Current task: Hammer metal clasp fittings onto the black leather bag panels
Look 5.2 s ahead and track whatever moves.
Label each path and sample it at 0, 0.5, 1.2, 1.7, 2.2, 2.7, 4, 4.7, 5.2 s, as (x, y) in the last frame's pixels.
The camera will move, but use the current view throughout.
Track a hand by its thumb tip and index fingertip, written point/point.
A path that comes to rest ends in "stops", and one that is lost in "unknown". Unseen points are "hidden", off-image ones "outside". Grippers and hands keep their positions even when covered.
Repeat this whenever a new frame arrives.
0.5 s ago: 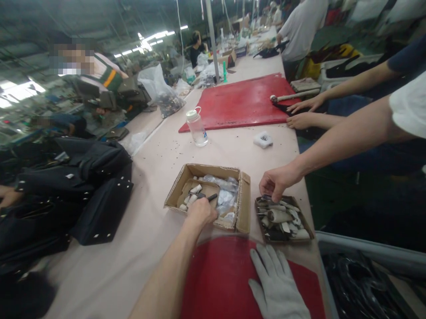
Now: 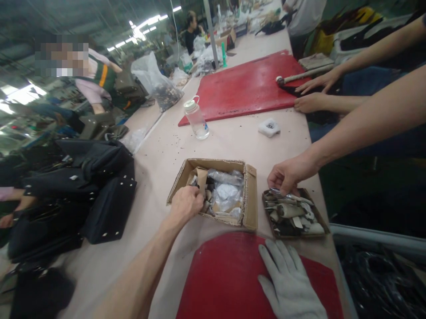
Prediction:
shallow cardboard tray: (198, 182) (198, 180) (233, 204) (197, 225) (160, 276) (152, 279) stops
left hand: (198, 195)/(198, 202) (198, 193)/(198, 201) (265, 238)/(260, 233) (231, 275)/(235, 279) (189, 272)/(188, 277) (205, 243)/(208, 249) (229, 186)/(222, 192) (209, 192)/(203, 192) (213, 189)/(207, 190)
right hand: (266, 270)/(261, 248) (265, 270)/(261, 248) (265, 225)/(258, 207) (267, 266)/(262, 245) (268, 275)/(260, 248) (267, 279)/(259, 248) (267, 272)/(262, 250) stops

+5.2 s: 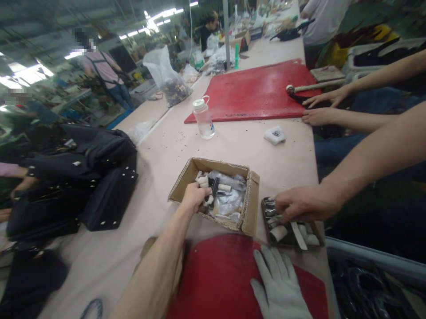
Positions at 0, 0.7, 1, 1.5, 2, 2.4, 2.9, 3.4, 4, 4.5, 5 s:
tape-wrapped hand tool: (203, 184) (198, 199) (198, 200) (202, 212) (204, 220) (207, 227) (212, 226) (210, 232) (211, 241) (215, 257) (224, 261)
left hand: (214, 190)/(208, 190) (207, 201)/(204, 198) (213, 209)/(206, 199) (206, 212)/(201, 207) (208, 219)/(202, 209) (209, 230)/(208, 211) (210, 231)/(210, 214) (211, 235)/(210, 226) (216, 250)/(208, 223) (217, 258)/(203, 229) (222, 261)/(212, 240)

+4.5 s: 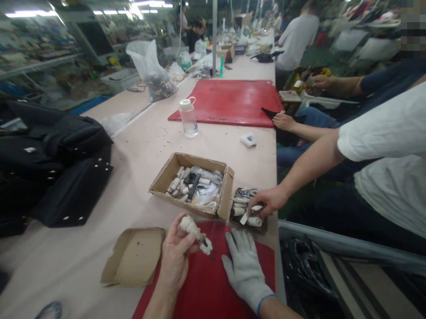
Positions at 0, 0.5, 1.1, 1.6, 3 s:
tape-wrapped hand tool: (194, 233) (201, 237) (194, 221) (188, 205) (191, 209)
left hand: (196, 231)/(184, 213) (200, 235)/(191, 222) (194, 218)/(184, 209) (190, 199)/(183, 198) (189, 199)/(184, 200)

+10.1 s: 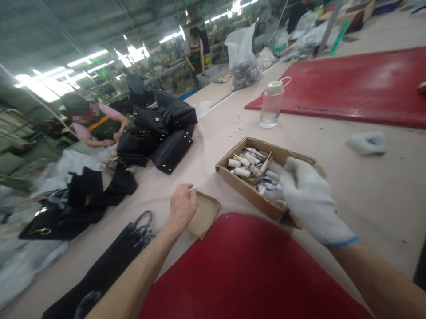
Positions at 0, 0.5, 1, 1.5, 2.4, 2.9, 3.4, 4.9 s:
shallow cardboard tray: (202, 215) (196, 215) (221, 150) (270, 172) (268, 175) stops
left hand: (193, 190)/(194, 188) (200, 238)/(198, 234) (230, 188)/(219, 181) (265, 198)/(259, 186) (249, 225)/(243, 206) outside unknown
right hand: (283, 180)/(284, 170) (285, 281)/(283, 261) (289, 283)/(287, 263) (292, 284)/(287, 264) unknown

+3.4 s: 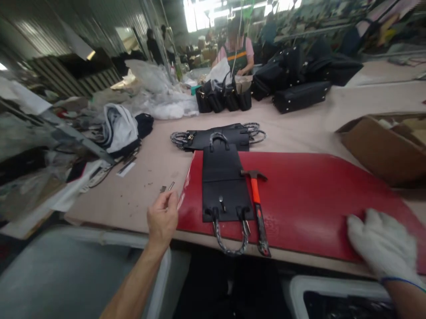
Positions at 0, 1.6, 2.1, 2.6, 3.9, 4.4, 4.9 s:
dark metal punch: (222, 204) hidden hidden hidden (215, 207) (208, 201) (217, 207)

